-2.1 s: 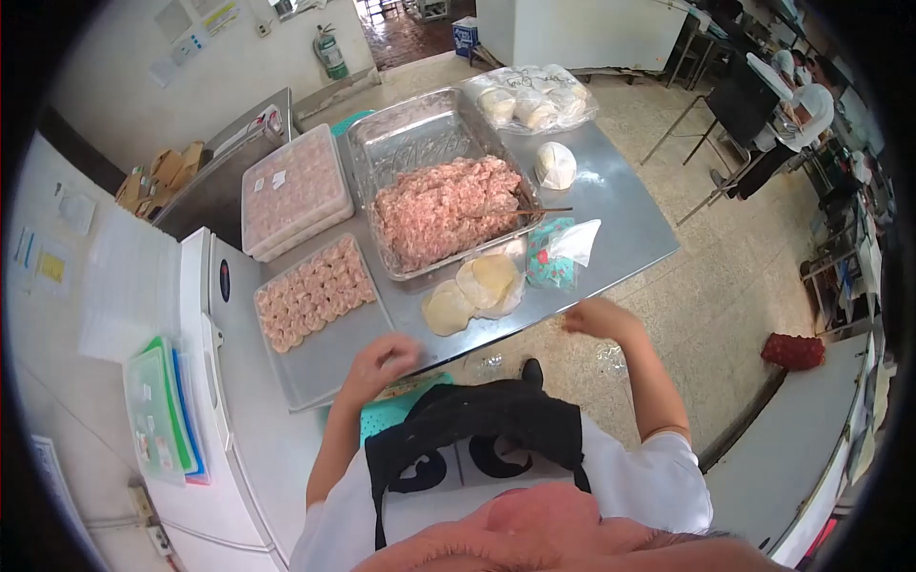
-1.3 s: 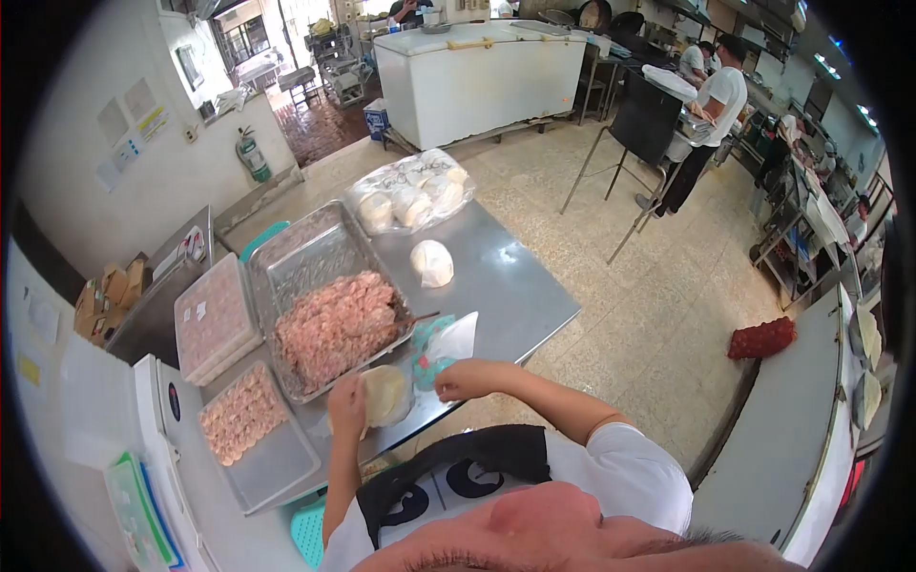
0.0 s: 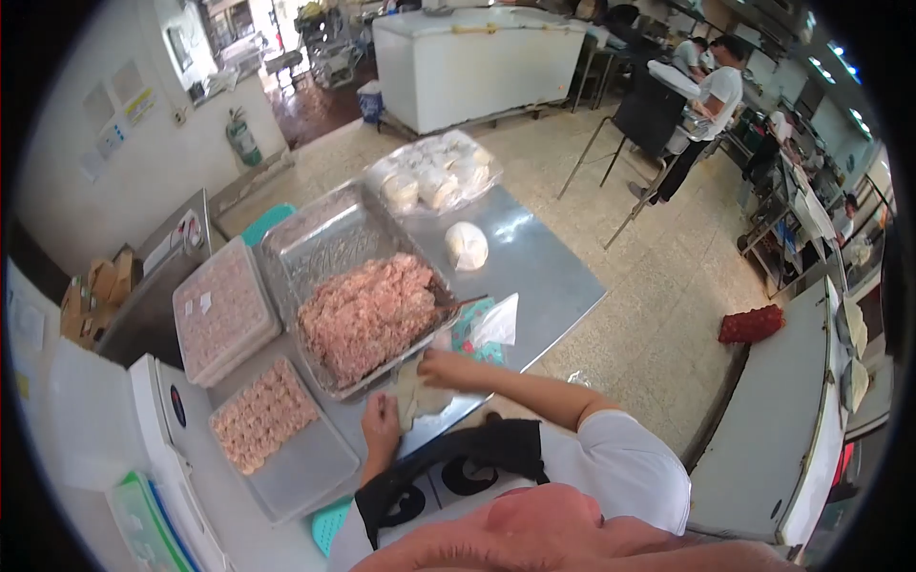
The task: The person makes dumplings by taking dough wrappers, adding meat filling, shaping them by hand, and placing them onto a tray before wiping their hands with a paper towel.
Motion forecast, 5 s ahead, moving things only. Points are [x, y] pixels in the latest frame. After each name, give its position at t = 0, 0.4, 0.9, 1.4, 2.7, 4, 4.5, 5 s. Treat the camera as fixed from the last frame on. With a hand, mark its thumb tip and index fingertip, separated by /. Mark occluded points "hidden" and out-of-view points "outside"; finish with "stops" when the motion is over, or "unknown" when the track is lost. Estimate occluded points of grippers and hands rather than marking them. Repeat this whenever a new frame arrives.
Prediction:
flat filling spatula: [455, 305] [455, 305] [455, 305] [425, 306] [429, 299] [399, 317] [407, 308] [393, 316]
round wrapper / dumpling: [386, 410] [348, 407] [385, 400] [383, 392] [326, 371] [348, 326] [363, 343] [368, 338]
left hand: [392, 399]/[388, 397] [335, 413]/[333, 405] [391, 409]/[377, 405] [394, 400]/[382, 397] [301, 373]/[304, 366] [305, 343]/[322, 311] [324, 345]/[342, 322] [322, 341]/[347, 319]
right hand: [426, 385]/[420, 374] [433, 364]/[435, 363] [427, 381]/[418, 372] [442, 314]/[430, 304] [433, 311]/[439, 304] [410, 327]/[399, 321] [421, 309]/[418, 303] [431, 314]/[418, 304]

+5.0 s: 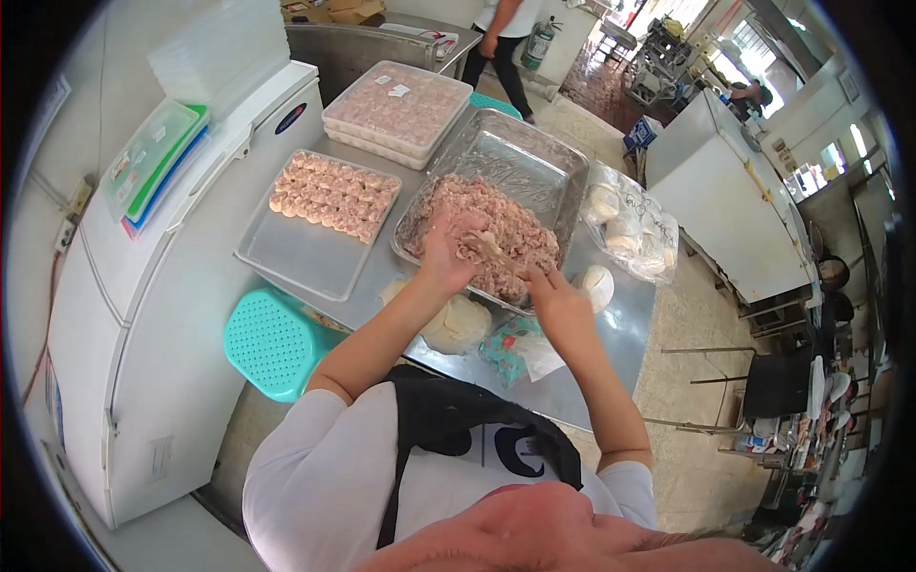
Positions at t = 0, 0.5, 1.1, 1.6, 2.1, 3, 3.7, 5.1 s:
flat filling spatula: [504, 259] [520, 289] [519, 290] [526, 276] [527, 276] [487, 272] [465, 270] [538, 257]
round wrapper / dumpling: [474, 246] [440, 231] [481, 264] [467, 255] [474, 266] [309, 234] [358, 246] [359, 246]
left hand: [446, 206]/[479, 218] [466, 248]/[456, 201] [500, 287]/[505, 253] [487, 272]/[478, 248] [492, 288]/[486, 267] [311, 246]/[309, 223] [354, 257]/[357, 226] [459, 321]/[461, 313]
right hand: [531, 290]/[533, 274] [549, 290]/[560, 295] [540, 299]/[536, 287] [547, 286]/[547, 276] [557, 294]/[556, 281] [493, 290]/[496, 279] [462, 301]/[465, 291] [538, 256]/[552, 262]

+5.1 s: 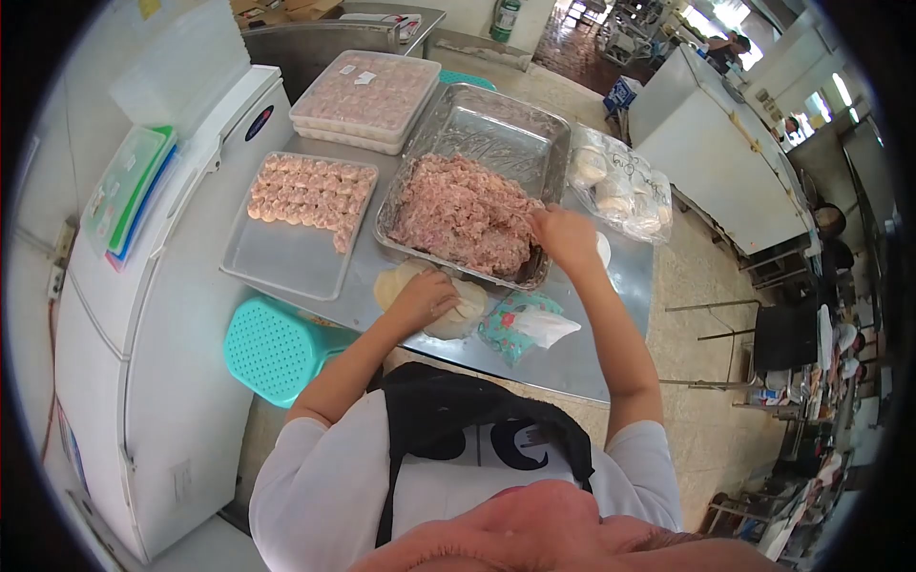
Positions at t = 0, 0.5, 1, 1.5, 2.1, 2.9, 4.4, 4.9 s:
flat filling spatula: [527, 229] [497, 270] [499, 269] [475, 222] [482, 226] [489, 245] [525, 262] [457, 259]
round wrapper / dumpling: [448, 299] [424, 267] [394, 256] [429, 219] [444, 209] [443, 223] [446, 236] [427, 241]
left hand: [453, 304]/[455, 295] [422, 263]/[420, 259] [389, 245]/[395, 240] [407, 199]/[427, 194] [401, 176]/[445, 182] [462, 248]/[470, 220] [465, 257]/[460, 223] [440, 265]/[438, 235]
right hand: [527, 227]/[542, 232] [509, 273]/[523, 276] [507, 274]/[521, 282] [481, 227]/[478, 246] [520, 252]/[517, 234] [508, 266]/[506, 253] [544, 269]/[542, 257] [504, 276]/[502, 258]

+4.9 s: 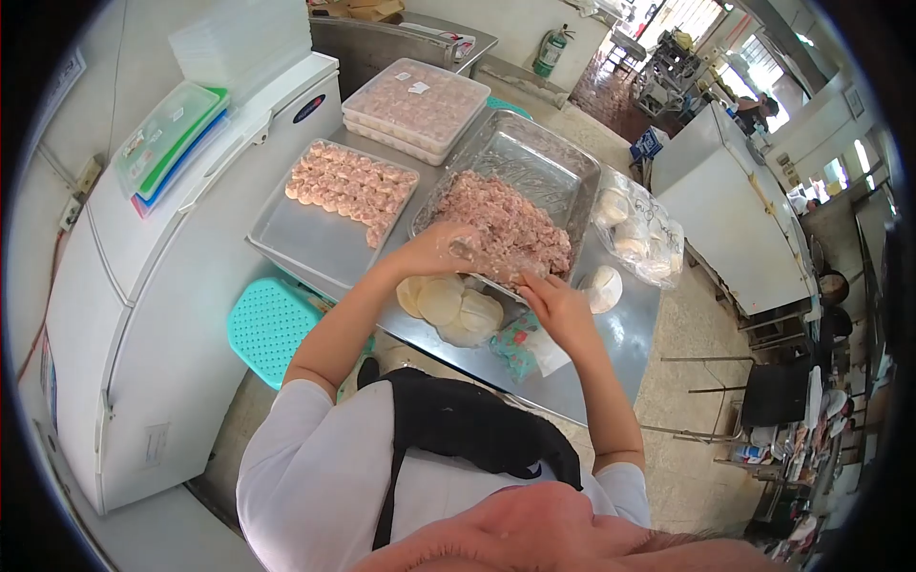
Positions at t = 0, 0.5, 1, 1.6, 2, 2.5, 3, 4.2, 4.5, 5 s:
flat filling spatula: [491, 267] [436, 253] [496, 266] [548, 261] [530, 274] [535, 257] [523, 288] [508, 236] [496, 230] [506, 251]
round wrapper / dumpling: [462, 247] [367, 211] [358, 231] stops
round wrapper / dumpling: hidden hidden hidden hidden [475, 308] [469, 299] [448, 257] [486, 209] [459, 198] [441, 216]
left hand: [473, 271]/[474, 244] [370, 235]/[372, 210] [354, 240]/[354, 206] [386, 256]/[395, 235] [483, 318]/[486, 307] [469, 292]/[470, 290] [433, 243]/[445, 241] [458, 168]/[499, 188] [443, 168]/[467, 179] [455, 231]/[457, 175]
right hand: [531, 289]/[532, 273] [454, 268]/[458, 254] [493, 304]/[496, 293] [561, 259]/[569, 267] [538, 283]/[550, 293] [544, 259]/[554, 263] [533, 291]/[544, 295] [535, 269]/[537, 252] [532, 260]/[538, 255] [527, 267]/[527, 282]

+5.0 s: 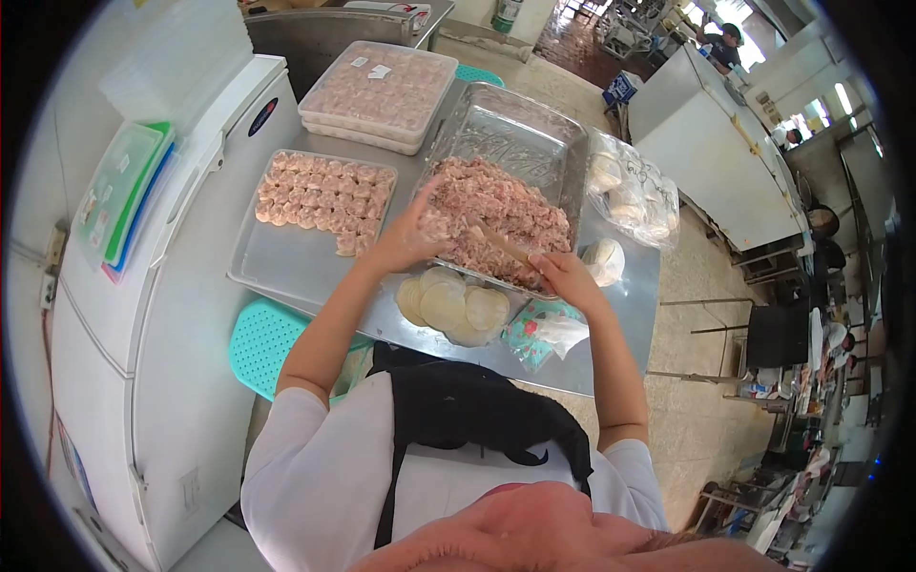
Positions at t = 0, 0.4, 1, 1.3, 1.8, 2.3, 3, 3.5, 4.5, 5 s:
flat filling spatula: [507, 249] [537, 251] [548, 257] [521, 272] [554, 260] [517, 277] [460, 278] [479, 273] [526, 282] [507, 272]
round wrapper / dumpling: [434, 227] [465, 232] [477, 229] [499, 254] [481, 247] [471, 259] [303, 230] [331, 241] stops
round wrapper / dumpling: hidden hidden hidden hidden hidden hidden hidden hidden [486, 309] [444, 281]
left hand: [452, 241]/[444, 178] [478, 255]/[481, 233] [492, 258]/[487, 234] [515, 277]/[517, 257] [496, 269]/[491, 250] [488, 282]/[483, 263] [308, 245]/[299, 212] [334, 251]/[323, 210] [491, 325]/[491, 313] [432, 266]/[437, 262]
right hand: [532, 264]/[533, 278] [555, 266]/[552, 254] [567, 267]/[568, 255] [551, 290]/[542, 276] [576, 271]/[577, 261] [549, 297]/[550, 277] [478, 299]/[480, 287] [488, 306]/[484, 296] [543, 283]/[554, 287] [518, 276]/[528, 277]

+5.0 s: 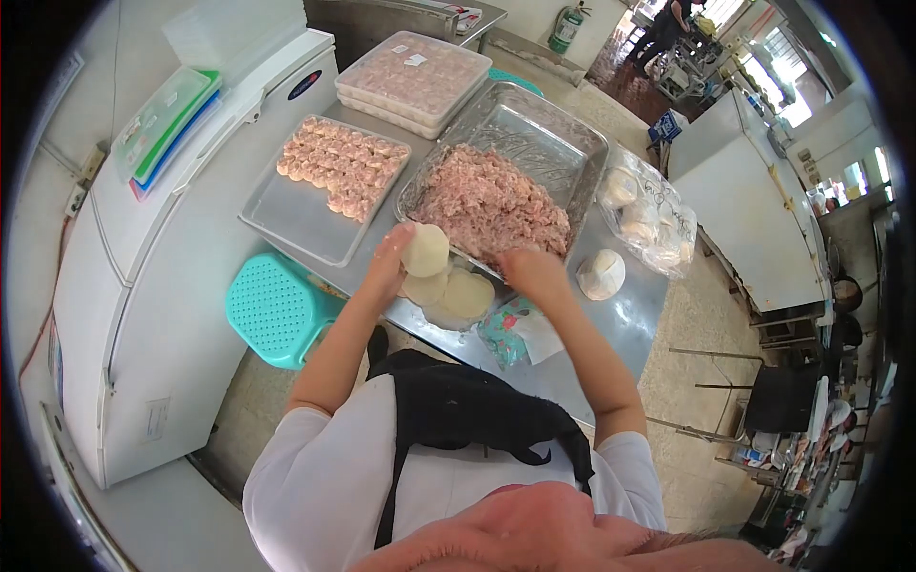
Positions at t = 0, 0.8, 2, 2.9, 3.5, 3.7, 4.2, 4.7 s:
flat filling spatula: [491, 256] [486, 221] [487, 219] [515, 243] [499, 228] [518, 247] [510, 252] [564, 259]
round wrapper / dumpling: [425, 250] [453, 192] [455, 192] [453, 201] [459, 204] [454, 205] [465, 224] [481, 233]
left hand: [415, 232]/[423, 231] [433, 150]/[475, 161] [471, 207]/[471, 199] [469, 222]/[470, 217] [473, 224]/[481, 218] [463, 227]/[468, 220] [480, 241]/[481, 220] [502, 255]/[502, 236]
right hand: [500, 260]/[513, 266] [501, 254]/[504, 239] [496, 251]/[502, 232] [512, 269]/[513, 258] [511, 260]/[513, 249] [528, 271]/[530, 273] [536, 281]/[534, 267] [578, 285]/[575, 275]

